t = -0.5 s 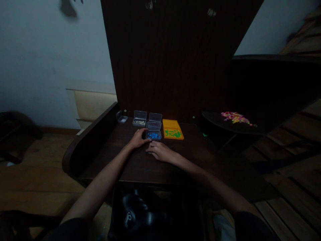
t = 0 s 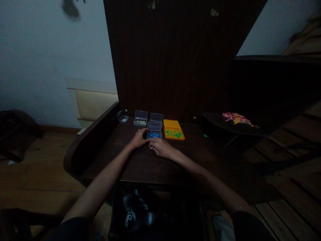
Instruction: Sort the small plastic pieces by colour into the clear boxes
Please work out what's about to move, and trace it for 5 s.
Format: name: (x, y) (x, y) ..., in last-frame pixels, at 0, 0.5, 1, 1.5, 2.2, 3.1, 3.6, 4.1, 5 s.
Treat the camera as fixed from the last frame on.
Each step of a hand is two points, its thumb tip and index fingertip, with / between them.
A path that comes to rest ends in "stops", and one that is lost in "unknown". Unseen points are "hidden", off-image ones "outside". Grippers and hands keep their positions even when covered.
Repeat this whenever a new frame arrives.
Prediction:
clear box of blue pieces: (155, 133) (155, 133) (155, 133) (158, 134) (142, 126) (128, 125) (124, 124) stops
small clear box with white label: (123, 118) (123, 118) (123, 118) (123, 118) (123, 118) (123, 118) hidden hidden (151, 128)
left hand: (150, 140)/(149, 130) (151, 141)/(149, 130) (152, 141)/(149, 129) (151, 140)/(150, 136) (136, 132)/(131, 129) (126, 130)/(117, 134) (128, 120)/(126, 120) (128, 120)/(126, 120) (150, 135)/(149, 137)
right hand: (151, 148)/(150, 149) (154, 135)/(152, 135) (155, 136)/(150, 136) (169, 138)/(165, 139) (170, 142)/(166, 143) (170, 143)/(166, 144) (170, 143)/(166, 144) (169, 143)/(165, 144) (164, 160)/(158, 147)

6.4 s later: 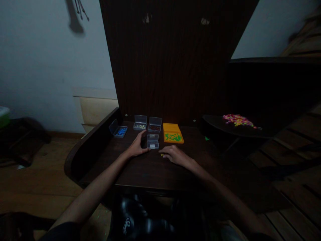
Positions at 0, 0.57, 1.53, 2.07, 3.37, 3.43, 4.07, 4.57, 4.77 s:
bunch of small yellow pieces: (162, 155) hidden hidden hidden (154, 146) stops
right hand: (164, 156)/(158, 154) (168, 157)/(157, 159) (170, 157)/(162, 157) (160, 143)/(158, 145) (171, 158)/(164, 152) (170, 158)/(163, 153) (176, 161)/(164, 159) (175, 159)/(166, 158) (176, 156)/(167, 157)

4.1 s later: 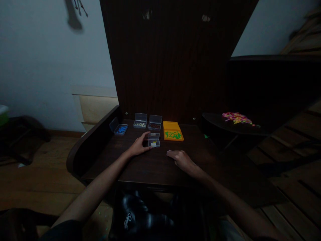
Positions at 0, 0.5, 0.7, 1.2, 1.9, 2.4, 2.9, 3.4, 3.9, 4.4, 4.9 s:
left hand: (152, 148)/(151, 133) (152, 148)/(151, 133) (152, 148)/(151, 133) (152, 148)/(151, 133) (152, 148)/(152, 139) (152, 149)/(156, 143) (152, 149)/(157, 143) (153, 138)/(154, 134) (163, 131)/(163, 129) (163, 133)/(164, 123) (170, 130)/(167, 127)
right hand: (176, 158)/(164, 156) (175, 156)/(166, 155) (176, 153)/(167, 154) (160, 142)/(154, 144) (159, 146)/(156, 136) (159, 148)/(154, 142) (160, 149)/(154, 143) (178, 126)/(177, 125) (178, 127)/(178, 127) (179, 125)/(179, 124) (183, 132)/(181, 132)

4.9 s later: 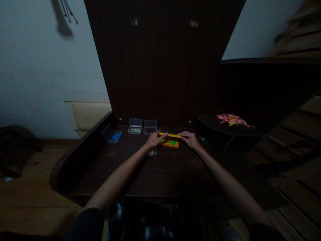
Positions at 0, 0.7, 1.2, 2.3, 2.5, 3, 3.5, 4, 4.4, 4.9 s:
clear box of dark red pieces: (150, 127) (150, 127) (151, 127) (168, 131) (169, 132) (172, 135) (170, 136) stops
clear box of white pieces: (134, 127) (134, 127) (134, 127) (134, 127) (134, 127) (134, 127) (134, 127) (134, 127) (135, 127) (150, 123)
left hand: (166, 135)/(162, 132) (165, 140)/(161, 139) (149, 135)/(150, 134) (166, 140)/(169, 140) (165, 139)/(169, 137) (165, 140)/(168, 132) (163, 139)/(168, 135) (152, 132)/(153, 129) (136, 135)/(138, 133) (152, 131)/(157, 130)
right hand: (179, 137)/(177, 136) (177, 141)/(175, 141) (177, 140)/(174, 139) (172, 140)/(177, 120) (173, 139)/(174, 122) (175, 141)/(171, 136) (175, 141)/(168, 136) (174, 140)/(169, 135) (174, 140)/(169, 135) (173, 139)/(174, 125)

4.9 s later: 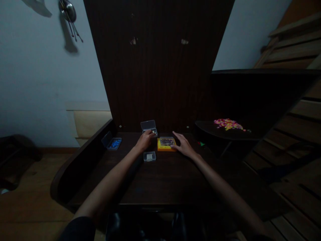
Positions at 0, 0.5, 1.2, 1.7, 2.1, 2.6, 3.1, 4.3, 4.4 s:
clear box of blue pieces: (113, 143) (113, 143) (113, 143) (113, 143) (113, 143) (113, 143) hidden (121, 139) (124, 137)
clear box of white pieces: (149, 130) (167, 134) (167, 135) (167, 138) stops
left hand: (151, 137)/(155, 136) (170, 143)/(174, 143) (166, 145)/(157, 124) (164, 145)/(165, 136) (165, 143)/(166, 137) (165, 144)/(164, 133) (121, 137)/(114, 128) (124, 142)/(112, 132) (126, 140)/(117, 130)
right hand: (172, 145)/(172, 131) (171, 146)/(177, 126) (170, 143)/(176, 123) (171, 143)/(168, 136) (171, 143)/(168, 137) (172, 143)/(168, 137) (172, 143)/(168, 136) (174, 142)/(174, 133) (173, 140)/(174, 131)

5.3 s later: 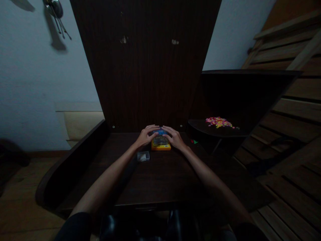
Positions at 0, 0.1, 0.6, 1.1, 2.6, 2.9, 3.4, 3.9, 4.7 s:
clear box of blue pieces: (160, 132) (161, 131) (161, 134) (162, 135) (161, 135) (161, 135) (161, 135) (161, 135) (169, 130)
small clear box with white label: (143, 157) (143, 157) (143, 157) (143, 157) (144, 149) (156, 129) (160, 130) (160, 131) (168, 125)
yellow hinged box: (161, 146) (161, 146) (161, 146) (161, 146) (161, 146) (161, 146) (161, 146) (160, 146) (168, 139)
clear box of dark red pieces: (161, 143) (161, 143) (161, 143) (161, 143) (161, 143) (161, 143) (161, 143) (161, 142) (169, 136)
clear box of white pieces: (161, 139) (161, 139) (161, 139) (161, 139) (161, 139) (161, 139) (161, 139) (161, 139) (169, 133)
left hand: (158, 133)/(160, 129) (158, 133)/(161, 127) (157, 139)/(162, 133) (154, 140)/(162, 135) (145, 152)/(145, 145) (156, 133)/(156, 127) (160, 134)/(160, 129) (155, 146)/(148, 135) (164, 143)/(163, 140)
right hand: (163, 134)/(160, 128) (165, 133)/(161, 128) (165, 138)/(161, 133) (166, 139)/(161, 134) (167, 139)/(165, 130) (163, 137)/(162, 128) (165, 139)/(163, 129) (167, 148)/(172, 135) (174, 142)/(173, 139)

